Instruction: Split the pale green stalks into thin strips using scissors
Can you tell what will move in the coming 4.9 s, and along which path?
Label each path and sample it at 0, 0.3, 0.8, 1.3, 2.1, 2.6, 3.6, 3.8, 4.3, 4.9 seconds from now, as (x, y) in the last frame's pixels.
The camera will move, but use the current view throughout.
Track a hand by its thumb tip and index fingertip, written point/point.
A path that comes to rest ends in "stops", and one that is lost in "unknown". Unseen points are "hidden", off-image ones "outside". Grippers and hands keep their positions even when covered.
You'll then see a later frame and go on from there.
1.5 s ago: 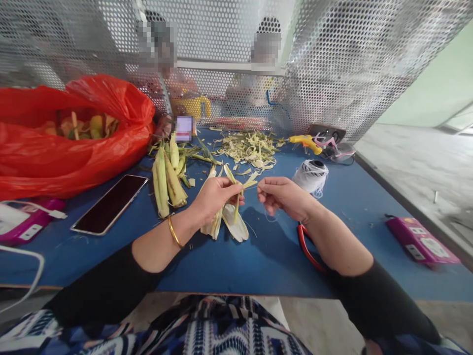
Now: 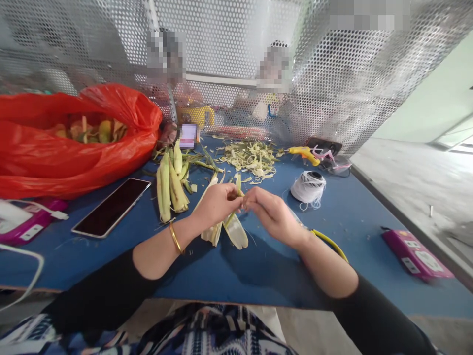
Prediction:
small thread-tied bundle of corn husk strips: (238, 199) (249, 211) (235, 184) (238, 192) (234, 187) (247, 202) (244, 191) (244, 191) (250, 203) (245, 205)
left hand: (241, 203)/(240, 206) (256, 217)/(253, 215) (241, 185)/(237, 185) (244, 194)/(244, 196) (238, 189)/(239, 188) (254, 206)/(249, 202) (247, 194)/(245, 192) (241, 192)/(242, 194) (244, 200)/(242, 207) (233, 198)/(236, 203)
right hand: (248, 202)/(250, 214) (255, 191)/(258, 196) (245, 203)/(248, 212) (245, 208)/(247, 219) (248, 203)/(250, 214) (251, 196)/(254, 205) (246, 199)/(247, 207) (245, 203)/(248, 207) (251, 195)/(251, 203) (250, 198)/(256, 209)

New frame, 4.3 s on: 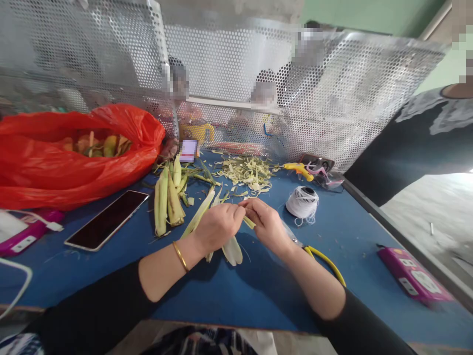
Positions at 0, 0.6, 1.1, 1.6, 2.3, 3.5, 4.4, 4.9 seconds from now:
small thread-tied bundle of corn husk strips: (245, 217) (239, 219) (234, 222) (228, 230) (231, 241) stops
left hand: (239, 213)/(237, 221) (228, 212)/(231, 217) (233, 211)/(225, 220) (237, 211)/(229, 221) (237, 237)/(235, 231) (239, 229)/(235, 229) (238, 231)/(231, 226) (230, 226)/(234, 226)
right hand: (246, 208)/(245, 217) (244, 211)/(250, 222) (237, 220)/(241, 230) (234, 228)/(238, 237) (245, 230)/(247, 239) (240, 229)/(240, 232) (241, 232)/(232, 225) (239, 231)/(231, 227)

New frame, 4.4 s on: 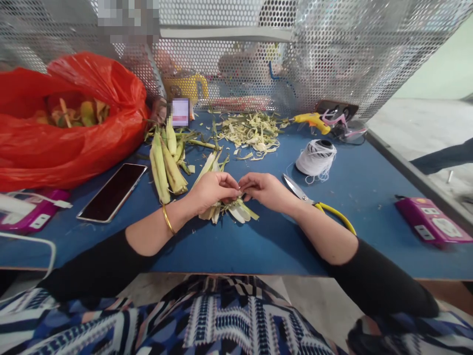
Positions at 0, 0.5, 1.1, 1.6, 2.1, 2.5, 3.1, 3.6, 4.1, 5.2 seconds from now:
small thread-tied bundle of corn husk strips: (234, 204) (238, 202) (239, 201) (240, 201) (240, 198) (240, 198) (240, 198) (241, 198) (239, 196) (235, 192)
left hand: (245, 195)/(236, 191) (236, 191)/(240, 191) (238, 187)/(245, 192) (239, 185)/(244, 191) (242, 186)/(246, 190) (240, 185)/(242, 191) (239, 187)/(243, 194) (242, 188)/(237, 194) (233, 188)/(227, 193) (236, 177)/(234, 182)
right hand: (248, 195)/(238, 190) (245, 195)/(237, 192) (244, 196)/(238, 193) (241, 193)/(241, 193) (243, 188)/(244, 191) (246, 189)/(247, 191) (247, 190)/(246, 193) (248, 190)/(247, 193) (261, 191)/(257, 195) (241, 187)/(244, 189)

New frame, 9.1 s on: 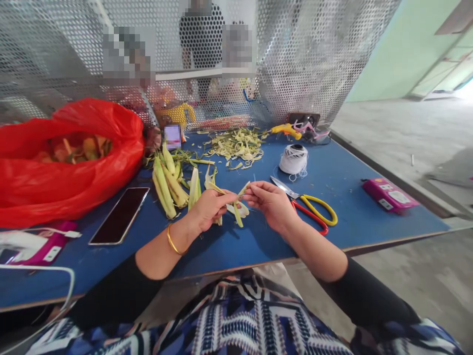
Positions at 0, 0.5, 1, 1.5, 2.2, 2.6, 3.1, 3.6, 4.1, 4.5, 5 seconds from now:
small thread-tied bundle of corn husk strips: (234, 198) (226, 193) (225, 174) (228, 159) (236, 161) (241, 157) (240, 158) (236, 149) (214, 136) (216, 134) (224, 145)
scissors with red and yellow handles: (302, 202) (298, 200) (283, 197) (269, 182) (267, 174) (266, 169) (264, 170) (268, 149) (265, 163) (264, 161) (262, 165)
left hand: (241, 197)/(237, 201) (230, 192)/(231, 197) (227, 173)/(228, 177) (230, 160)/(230, 163) (237, 158)/(238, 160) (242, 154)/(238, 154) (244, 155)/(239, 156) (234, 148)/(236, 146) (229, 138)/(226, 136) (225, 142)/(223, 138) (225, 148)/(224, 145)
right hand: (246, 185)/(249, 188) (312, 214)/(308, 206) (278, 209)/(269, 198) (263, 187)/(260, 190) (254, 174)/(257, 180) (252, 169)/(253, 174) (251, 172)/(251, 178) (258, 150)/(257, 155) (252, 168)/(254, 158) (259, 168)/(259, 153) (264, 170)/(259, 157)

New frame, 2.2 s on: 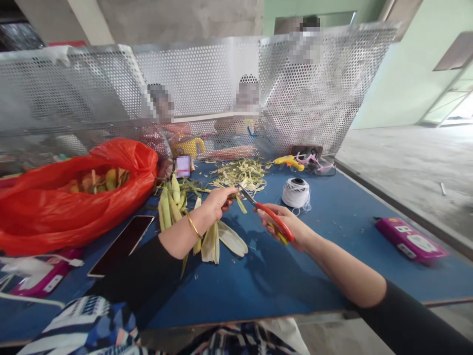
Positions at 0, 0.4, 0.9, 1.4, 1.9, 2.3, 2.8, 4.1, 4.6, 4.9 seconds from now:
small thread-tied bundle of corn husk strips: (236, 195) (241, 191) (240, 192) (236, 183) (216, 172) (219, 170) (225, 179) (234, 187) (235, 192) (235, 193)
scissors with red and yellow handles: (265, 211) (265, 205) (262, 206) (264, 186) (261, 199) (261, 196) (261, 199) (269, 200) stops
left hand: (237, 192)/(238, 194) (242, 187)/(238, 188) (244, 188)/(239, 189) (235, 182)/(237, 181) (229, 174)/(227, 172) (227, 177)/(224, 173) (227, 182)/(226, 179) (236, 185)/(235, 186) (240, 191)/(240, 194) (241, 191)/(238, 194)
right hand: (250, 212)/(256, 216) (250, 206)/(253, 209) (248, 209)/(250, 212) (253, 190)/(255, 191) (249, 206)/(253, 193) (257, 205)/(258, 188) (262, 206)/(259, 192) (263, 207)/(258, 207) (261, 211)/(257, 211) (258, 209)/(257, 212)

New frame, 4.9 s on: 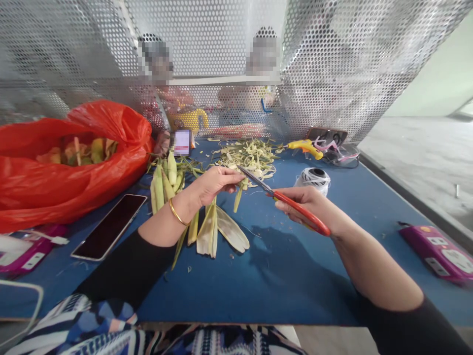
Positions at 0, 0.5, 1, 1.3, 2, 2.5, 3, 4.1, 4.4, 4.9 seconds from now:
small thread-tied bundle of corn husk strips: (240, 180) (231, 160) (234, 155) (236, 156) (235, 155) (231, 156) (239, 162) hidden hidden hidden
scissors with red and yellow handles: (282, 197) (286, 191) (280, 198) (279, 197) (278, 196) (278, 191) (282, 186) (260, 192) (262, 209) (266, 214)
long pale green corn husk: (208, 228) (208, 228) (208, 228) (208, 228) (208, 228) (208, 228) (208, 228) (208, 228) (208, 228) (203, 197)
left hand: (248, 179)/(244, 183) (231, 159)/(227, 158) (233, 159)/(230, 157) (234, 161)/(232, 158) (231, 160)/(229, 158) (232, 159)/(229, 156) (233, 157)/(241, 157) (205, 221)/(198, 220) (203, 225)/(198, 227) (204, 188)/(198, 189)
right hand: (269, 206)/(265, 206) (286, 206)/(266, 192) (266, 208)/(266, 194) (266, 207)/(265, 191) (266, 206)/(265, 198) (273, 200)/(263, 189) (272, 194)/(277, 183) (259, 196)/(261, 185) (264, 213)/(266, 203) (215, 210)/(219, 214)

